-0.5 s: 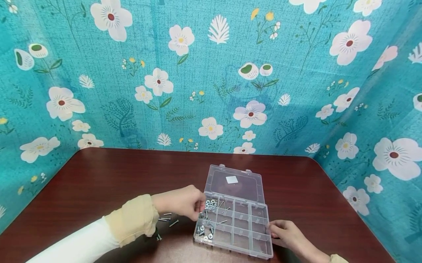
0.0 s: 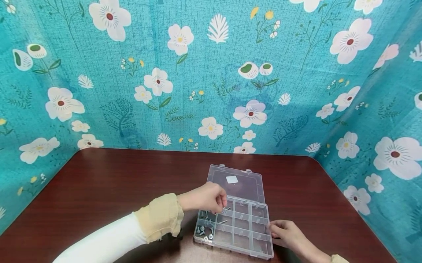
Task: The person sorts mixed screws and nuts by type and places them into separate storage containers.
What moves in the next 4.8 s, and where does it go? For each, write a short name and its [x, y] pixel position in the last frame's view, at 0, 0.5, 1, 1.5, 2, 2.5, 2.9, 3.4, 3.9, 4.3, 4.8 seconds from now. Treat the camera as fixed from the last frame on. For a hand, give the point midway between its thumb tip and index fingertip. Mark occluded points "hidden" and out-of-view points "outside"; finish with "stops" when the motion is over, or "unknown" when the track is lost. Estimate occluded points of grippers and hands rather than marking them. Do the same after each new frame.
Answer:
silver screw: [224, 209] [222, 221] [222, 221] [222, 221] [222, 221] [222, 221] [222, 221] [222, 221] hidden hidden hidden
silver screw: hidden hidden [157, 235] [157, 235] [158, 236] [158, 238] [177, 221] [212, 208] [228, 212] [226, 220] [226, 220]
left hand: [224, 209] [220, 214] [191, 224] [166, 233] [161, 237] [160, 239] [177, 224] [211, 210] [230, 212] [220, 210] [192, 214]

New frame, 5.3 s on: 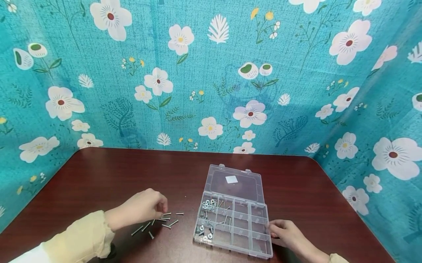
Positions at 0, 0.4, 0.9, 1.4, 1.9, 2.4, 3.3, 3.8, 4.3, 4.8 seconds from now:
long silver screw: [137, 230] [137, 230] [137, 230] [137, 230] [148, 224] [175, 215] [224, 207] [222, 220] stops
left hand: [167, 215] [154, 218] [143, 224] [140, 229] [151, 224] [178, 216] [227, 208] [219, 210] [195, 214] [174, 222]

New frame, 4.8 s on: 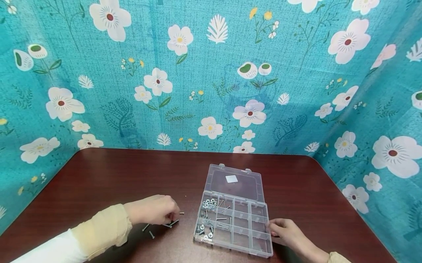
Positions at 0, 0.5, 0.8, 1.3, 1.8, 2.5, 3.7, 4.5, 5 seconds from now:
silver screw: [167, 226] [168, 227] [174, 228] [209, 228] [221, 231] hidden hidden hidden hidden
silver screw: [175, 222] [175, 222] [175, 222] [175, 222] [175, 222] [175, 222] [181, 218] [217, 215] [227, 229]
left hand: [175, 222] [169, 227] [175, 229] [210, 229] [227, 229] [192, 215] [183, 219] [218, 217] [228, 232]

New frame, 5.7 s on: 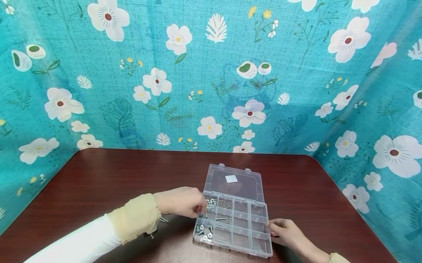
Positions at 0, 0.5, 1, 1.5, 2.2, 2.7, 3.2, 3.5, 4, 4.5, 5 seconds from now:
short silver screw: hidden [179, 214] [182, 215] [193, 210] [220, 230] [220, 244] [220, 244] [220, 244] [220, 244] [220, 244] hidden
silver screw: hidden hidden hidden [165, 214] [165, 214] [165, 214] [165, 214] [165, 214] [167, 215] [191, 220] [217, 231]
left hand: [203, 215] [184, 216] [184, 216] [193, 211] [220, 231] [216, 232] [193, 214] [181, 212] [168, 215] [191, 221] [217, 231]

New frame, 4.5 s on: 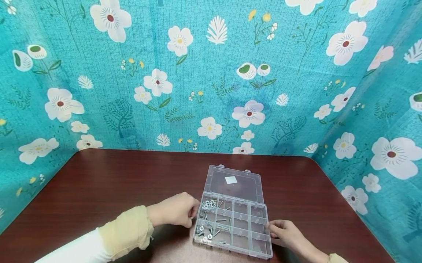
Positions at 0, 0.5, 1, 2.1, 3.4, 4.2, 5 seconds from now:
silver screw: [193, 218] [219, 229] [221, 232] [217, 235] [217, 235] hidden hidden
silver screw: hidden hidden hidden [167, 217] [197, 225] [222, 234] [220, 236]
left hand: [192, 220] [218, 230] [223, 233] [174, 220] [198, 227] [226, 236] [193, 217]

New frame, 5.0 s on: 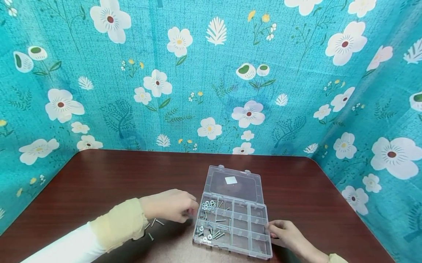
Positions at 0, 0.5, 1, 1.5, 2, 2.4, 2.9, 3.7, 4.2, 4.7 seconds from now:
silver screw: [160, 222] [160, 222] [161, 223] [168, 223] [200, 218] [219, 224] [221, 232] [219, 235] stops
left hand: [193, 217] [173, 221] [164, 225] [169, 224] [200, 219] [219, 225] [224, 234] [181, 218] [162, 220] [155, 225]

